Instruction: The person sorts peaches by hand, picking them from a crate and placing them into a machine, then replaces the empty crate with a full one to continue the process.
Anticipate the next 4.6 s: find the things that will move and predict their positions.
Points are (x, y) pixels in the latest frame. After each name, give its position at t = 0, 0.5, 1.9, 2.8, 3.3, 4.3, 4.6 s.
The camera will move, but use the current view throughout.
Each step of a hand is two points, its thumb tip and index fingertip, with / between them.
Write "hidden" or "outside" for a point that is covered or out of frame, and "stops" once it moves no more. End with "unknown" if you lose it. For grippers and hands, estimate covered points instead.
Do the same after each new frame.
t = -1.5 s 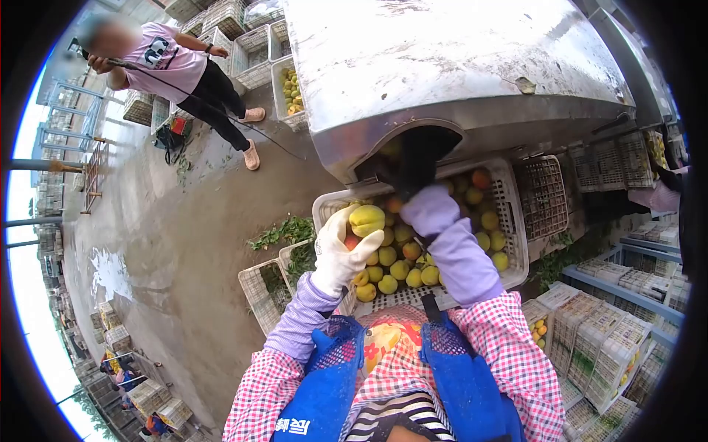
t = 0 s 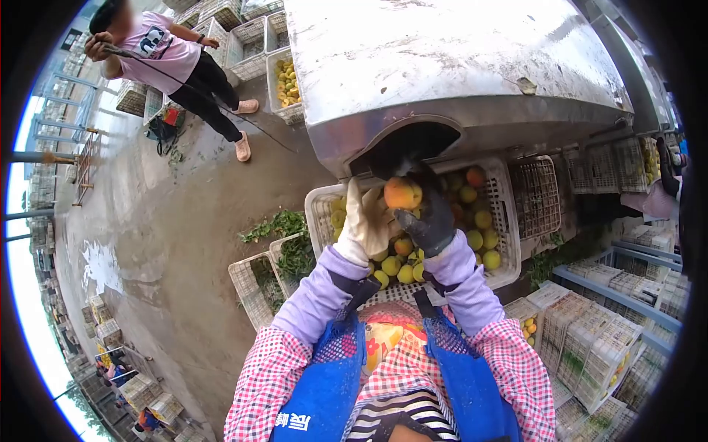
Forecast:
orange-red peach: (403, 193) (393, 182) hidden hidden hidden hidden hidden
green-yellow peach: hidden hidden hidden hidden hidden (423, 244) (406, 196)
yellow peach with red blush: hidden hidden hidden hidden hidden (387, 238) (364, 218)
yellow-orange peach: hidden hidden hidden hidden hidden (399, 278) (383, 259)
left hand: (370, 189)/(393, 180) (425, 187)/(427, 181) (342, 212)/(359, 182) (461, 223)/(447, 199) (450, 223)/(460, 204) (398, 249)/(382, 216) (375, 230)/(353, 197)
right hand: (390, 214)/(410, 171) (378, 199)/(405, 158) (374, 202)/(393, 164) (483, 222)/(480, 213) (470, 223)/(466, 217) (412, 267)/(426, 220) (388, 218)/(413, 173)

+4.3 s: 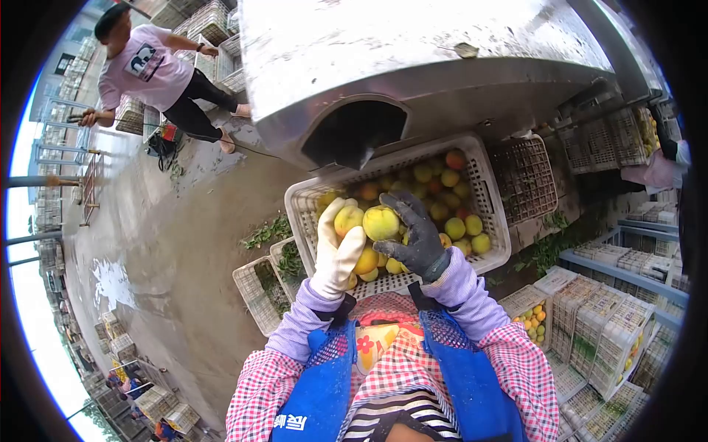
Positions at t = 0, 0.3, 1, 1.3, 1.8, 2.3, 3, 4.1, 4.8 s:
green-yellow peach: (381, 223) (355, 177) (336, 133) hidden hidden hidden hidden hidden hidden
yellow peach with red blush: (348, 221) (322, 203) (327, 201) (341, 192) hidden hidden hidden hidden hidden
yellow-orange peach: (364, 260) (343, 240) (326, 247) (335, 243) (329, 215) (336, 202) hidden hidden hidden
left hand: (360, 230)/(344, 201) (330, 212)/(312, 184) (303, 207)/(321, 186) (317, 207)/(324, 179) (334, 209)/(319, 179) (310, 192)/(331, 179) (373, 211)/(357, 195) (386, 214)/(385, 191) (308, 225)/(308, 197)
right hand: (375, 248)/(384, 199) (342, 200)/(363, 155) (322, 234)/(332, 182) (329, 213)/(348, 169) (337, 179)/(347, 147) (331, 226)/(354, 176) (387, 162)/(389, 148) (393, 218)/(414, 179) (329, 181)/(347, 149)

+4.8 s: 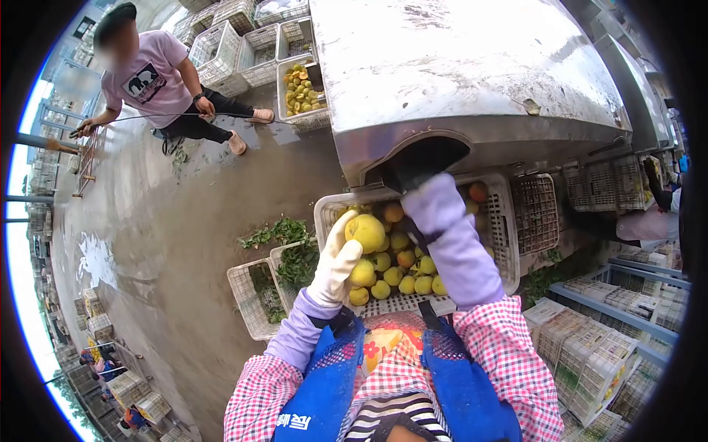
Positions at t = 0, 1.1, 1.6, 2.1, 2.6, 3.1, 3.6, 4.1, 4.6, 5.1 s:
yellow peach: (361, 272) (370, 238) (386, 231) (393, 183) hidden hidden hidden hidden hidden hidden
green-yellow peach: hidden hidden hidden hidden hidden (446, 258) (415, 231) hidden hidden hidden
green-yellow peach: hidden hidden hidden hidden hidden (430, 268) (387, 253) (368, 230) (388, 226) hidden
left hand: (360, 245)/(355, 215) (371, 229)/(361, 198) (367, 217)/(383, 207) (361, 215)/(367, 193) (433, 266)/(425, 241) (436, 258)/(444, 251) (384, 228)/(395, 221) (351, 215)/(362, 194) (365, 216)/(382, 201) (374, 230)/(376, 209)
right hand: (381, 203)/(400, 172) (394, 217)/(397, 182) (380, 252)/(393, 207) (383, 194)/(400, 164) (462, 226)/(457, 216) (449, 272)/(450, 247) (406, 253)/(426, 207) (386, 193)/(407, 164) (378, 245)/(403, 198) (388, 173)/(405, 148)

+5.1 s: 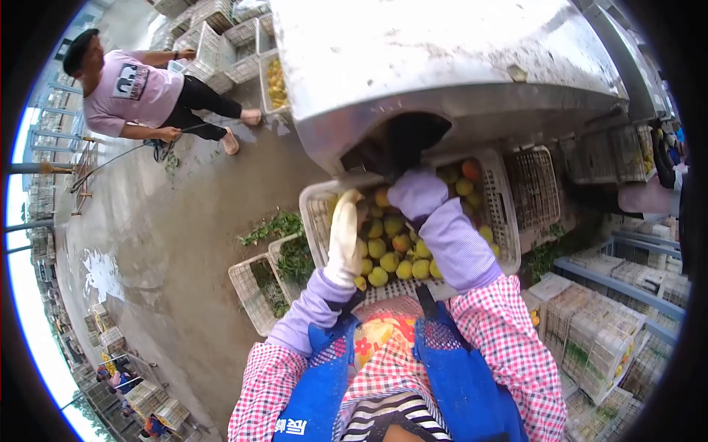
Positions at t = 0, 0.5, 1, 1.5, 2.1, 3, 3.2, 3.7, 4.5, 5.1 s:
green-yellow peach: hidden hidden (416, 251) (378, 169) hidden hidden hidden hidden hidden hidden
yellow peach with red blush: hidden hidden (397, 273) (354, 229) (374, 215) hidden hidden hidden hidden hidden
green-yellow peach: hidden hidden hidden hidden hidden hidden hidden (432, 226) (383, 209) hidden
yellow peach: hidden hidden hidden hidden hidden hidden hidden (405, 240) (350, 198) (360, 215)
orange-red peach: hidden hidden hidden hidden hidden hidden hidden (411, 265) (366, 239) (353, 238)
left hand: (355, 218)/(358, 196) (450, 277)/(444, 251) (400, 241)/(420, 240) (333, 208)/(354, 195) (355, 211)/(361, 184) (402, 239)/(393, 221) (436, 259)/(413, 236) (415, 245)/(408, 230) (357, 207)/(353, 180) (370, 230)/(344, 184)
right hand: (367, 156)/(383, 129) (466, 268)/(461, 252) (415, 276)/(413, 225) (368, 178)/(395, 146) (358, 239)/(385, 191) (419, 187)/(412, 160) (450, 226)/(442, 210) (430, 241)/(425, 210) (370, 236)/(391, 183) (361, 210)/(375, 165)

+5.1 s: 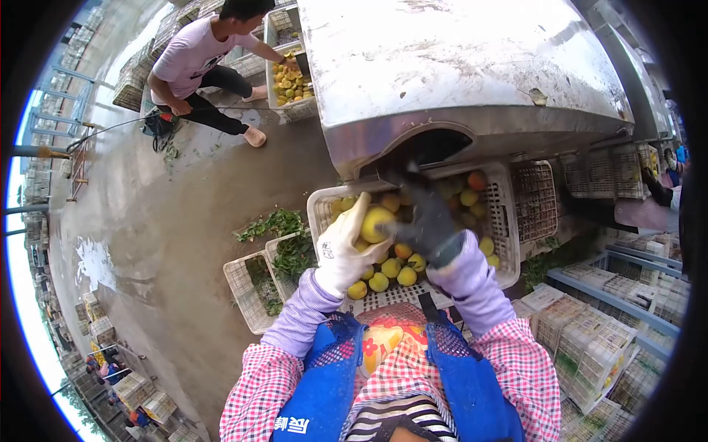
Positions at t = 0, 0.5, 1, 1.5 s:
yellow peach: (376, 224) (398, 217) hidden hidden
orange-red peach: (368, 248) (368, 235) (368, 223) (400, 183)
left hand: (385, 240)/(363, 193) (393, 235)/(375, 191) (359, 209)/(355, 187) (361, 202)/(371, 182)
right hand: (378, 220)/(395, 175) (380, 237)/(405, 190) (384, 214)/(392, 167) (385, 200)/(411, 164)

